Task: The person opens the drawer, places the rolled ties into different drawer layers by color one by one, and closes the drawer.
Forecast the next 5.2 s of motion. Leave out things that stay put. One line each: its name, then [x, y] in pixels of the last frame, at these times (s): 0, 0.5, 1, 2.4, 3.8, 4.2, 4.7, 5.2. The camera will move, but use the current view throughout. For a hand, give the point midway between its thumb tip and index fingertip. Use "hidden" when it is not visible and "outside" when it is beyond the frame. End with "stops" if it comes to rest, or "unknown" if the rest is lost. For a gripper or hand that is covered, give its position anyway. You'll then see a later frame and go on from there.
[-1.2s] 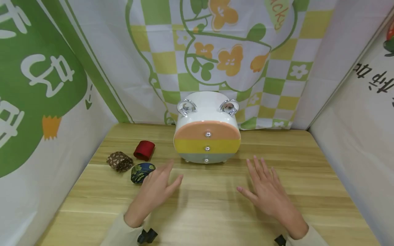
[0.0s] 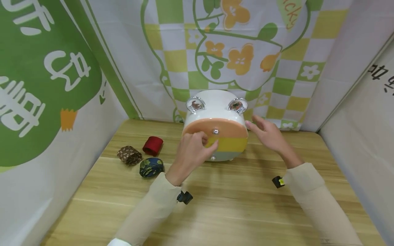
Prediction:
orange drawer: [216, 128] [216, 128] [216, 128] [216, 133] [217, 143] [218, 145] stops
left hand: [206, 144] [209, 139] [209, 138] [210, 145] [211, 159] [212, 162] [212, 166] [211, 171]
right hand: [243, 118] [234, 111] [231, 112] stops

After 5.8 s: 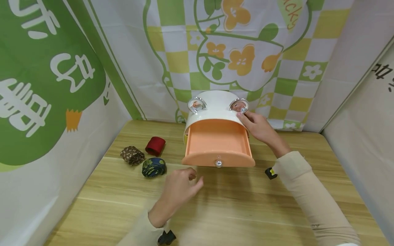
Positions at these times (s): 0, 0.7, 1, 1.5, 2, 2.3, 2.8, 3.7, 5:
rolled red tie: [156, 146] [156, 146] [156, 146] [158, 143] [158, 142] [159, 143] [160, 143] [165, 138] [171, 129]
left hand: [195, 177] [166, 158] [159, 150] [154, 143] [153, 143] [154, 145] [154, 145] [158, 140] [168, 132]

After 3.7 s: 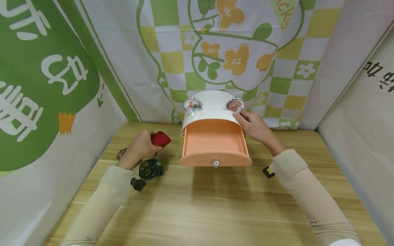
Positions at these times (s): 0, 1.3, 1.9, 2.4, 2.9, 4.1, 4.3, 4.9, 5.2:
rolled red tie: [161, 139] [167, 130] [186, 128] [199, 130] [204, 135] [209, 140] stops
left hand: [154, 141] [164, 133] [182, 131] [195, 132] [200, 136] [205, 140] [204, 139] [192, 127] [195, 136]

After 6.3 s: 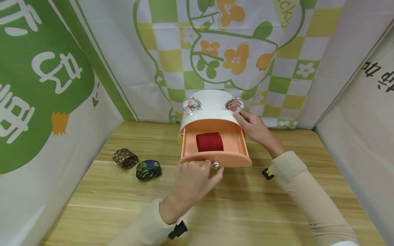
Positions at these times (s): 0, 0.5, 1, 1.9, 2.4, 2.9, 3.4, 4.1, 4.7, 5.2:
orange drawer: [215, 154] [215, 153] [214, 146] [212, 132] stops
yellow drawer: hidden hidden hidden [224, 146] [224, 146] [224, 146] [224, 146] [215, 144] stops
left hand: [208, 171] [208, 169] [207, 161] [205, 144] [205, 140] [206, 138] [203, 149] [205, 153] [205, 153] [205, 157]

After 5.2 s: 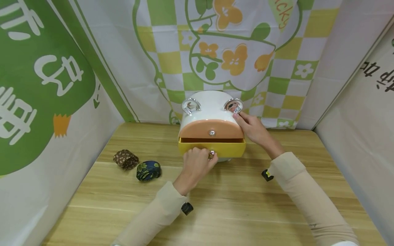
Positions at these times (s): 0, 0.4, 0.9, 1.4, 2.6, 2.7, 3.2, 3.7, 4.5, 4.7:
yellow drawer: [213, 148] [213, 150] [213, 153] [213, 156] [214, 162] stops
left hand: [204, 157] [204, 162] [204, 167] [205, 173] [205, 185] [206, 185] [204, 188] [174, 178] [119, 159] [115, 158]
right hand: [229, 113] [229, 112] [229, 112] [229, 113] [230, 113] [230, 113] [229, 120] stops

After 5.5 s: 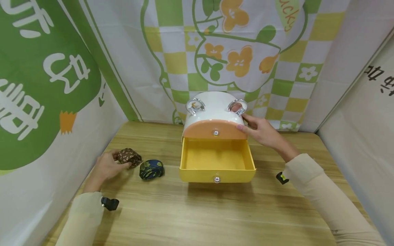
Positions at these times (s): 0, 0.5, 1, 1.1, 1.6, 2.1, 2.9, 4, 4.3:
rolled brown patterned tie: [129, 158] [127, 159] [124, 158] [124, 158] [126, 154] [134, 147] [161, 139] [193, 144] [197, 146]
left hand: [122, 156] [121, 156] [117, 155] [116, 155] [118, 152] [125, 144] [151, 137] [184, 142] [187, 144]

